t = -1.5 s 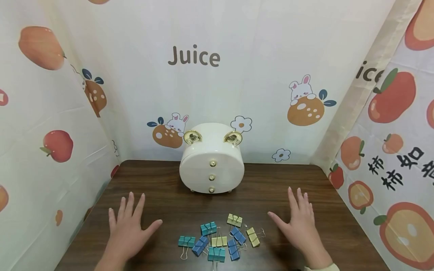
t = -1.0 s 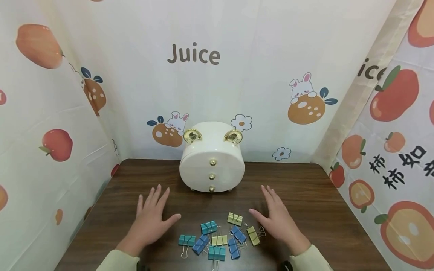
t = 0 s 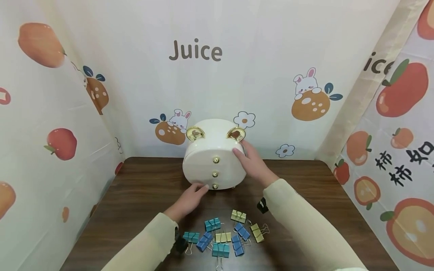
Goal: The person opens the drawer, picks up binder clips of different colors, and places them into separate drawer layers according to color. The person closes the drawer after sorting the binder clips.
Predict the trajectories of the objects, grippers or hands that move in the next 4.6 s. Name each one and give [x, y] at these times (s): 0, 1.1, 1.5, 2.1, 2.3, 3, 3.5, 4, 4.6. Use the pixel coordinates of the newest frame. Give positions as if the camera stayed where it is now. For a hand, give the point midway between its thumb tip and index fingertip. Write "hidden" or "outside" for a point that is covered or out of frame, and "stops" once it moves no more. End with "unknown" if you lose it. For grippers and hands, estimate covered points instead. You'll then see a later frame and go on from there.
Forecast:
left hand: [206, 188] [218, 188] [220, 189] [219, 191] [220, 193] [219, 200] [219, 203] [220, 206] [219, 207]
right hand: [233, 143] [231, 134] stops

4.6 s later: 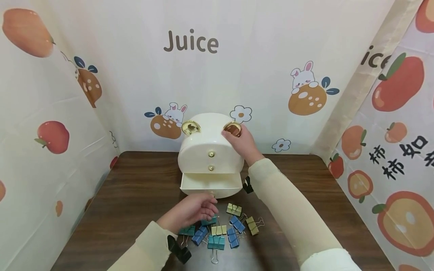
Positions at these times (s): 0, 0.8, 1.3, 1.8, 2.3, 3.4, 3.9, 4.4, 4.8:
blue binder clip: [199, 235] [199, 235] [200, 234] [200, 234] [199, 233] [191, 201] [198, 185] [200, 178] [201, 182]
left hand: [215, 201] [200, 217] [206, 234] [205, 235] [202, 238] [193, 199] [201, 184] [199, 178] [198, 180]

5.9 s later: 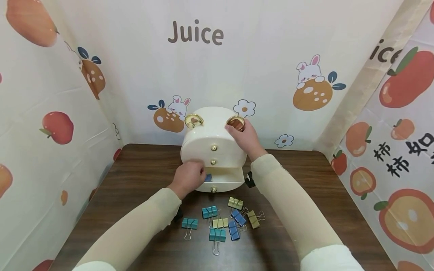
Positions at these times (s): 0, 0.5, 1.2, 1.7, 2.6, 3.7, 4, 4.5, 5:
left hand: [201, 175] [209, 177] [231, 191] [244, 222] [242, 231] stops

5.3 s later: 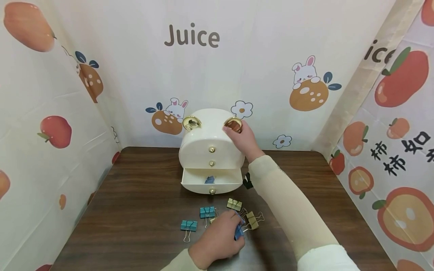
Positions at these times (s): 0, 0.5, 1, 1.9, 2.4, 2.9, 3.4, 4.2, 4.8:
blue binder clip: [238, 233] [239, 241] [230, 218] [223, 170] [224, 172] [224, 175] [224, 177] hidden hidden
left hand: [242, 234] [243, 243] [230, 220] [223, 173] [226, 174] [227, 175] [224, 178] [225, 184] [236, 192]

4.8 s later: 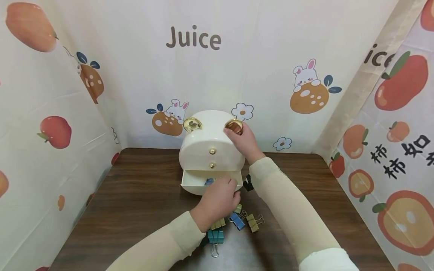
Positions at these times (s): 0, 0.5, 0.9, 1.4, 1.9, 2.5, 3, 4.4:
left hand: [236, 193] [246, 210] [247, 225] [247, 230] [247, 223] [241, 225] [237, 222] [236, 221]

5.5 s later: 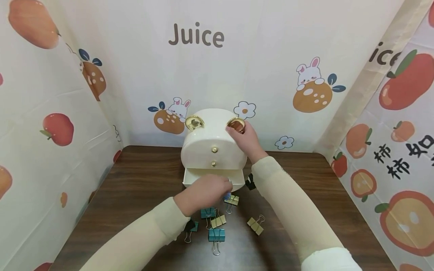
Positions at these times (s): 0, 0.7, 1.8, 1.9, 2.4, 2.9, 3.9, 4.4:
blue binder clip: [228, 195] [215, 174] [207, 180] stops
left hand: [226, 195] [215, 172] [205, 178] [205, 178] [207, 180] [201, 181] [212, 196] [213, 196]

